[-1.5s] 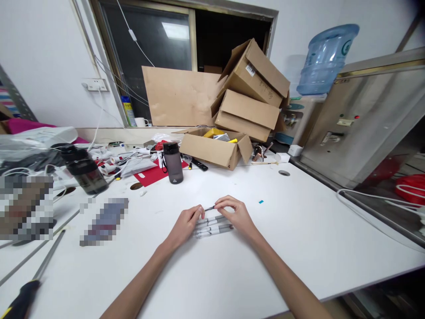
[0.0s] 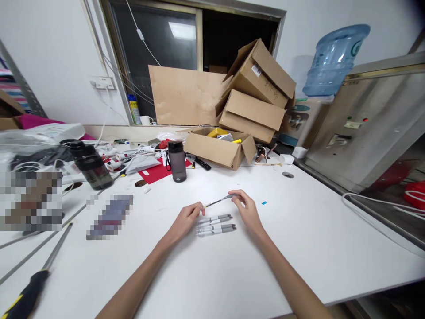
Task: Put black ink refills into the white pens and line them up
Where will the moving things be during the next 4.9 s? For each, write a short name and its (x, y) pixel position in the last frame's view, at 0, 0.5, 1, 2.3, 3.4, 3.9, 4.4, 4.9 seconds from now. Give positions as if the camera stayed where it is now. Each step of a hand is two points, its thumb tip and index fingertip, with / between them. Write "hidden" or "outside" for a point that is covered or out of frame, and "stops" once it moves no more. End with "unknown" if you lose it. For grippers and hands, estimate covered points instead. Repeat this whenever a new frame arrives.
black ink refill: (215, 202) (214, 203) (214, 203) (218, 190) (221, 195) (222, 198) (224, 196) (224, 195)
grey pen grip tip: (228, 197) (227, 198) (232, 198) (228, 197) (232, 204) (233, 205) (236, 204) (236, 202)
left hand: (202, 204)/(203, 217) (202, 204)/(203, 217) (201, 204)/(202, 217) (198, 205)/(200, 216) (199, 204)/(201, 216) (200, 204)/(201, 217) (200, 208)/(204, 213) (201, 206)/(203, 208)
right hand: (234, 196)/(229, 195) (233, 198)/(227, 197) (237, 195)/(234, 197) (229, 190)/(228, 194) (233, 194)/(232, 200) (234, 193)/(234, 202) stops

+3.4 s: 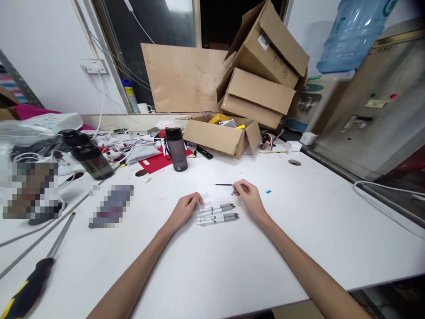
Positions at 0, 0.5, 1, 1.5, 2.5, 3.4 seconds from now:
left hand: (200, 194)/(202, 206) (200, 194)/(202, 206) (201, 198)/(205, 202) (201, 195)/(204, 198) (202, 194)/(206, 196) (206, 196)/(209, 198)

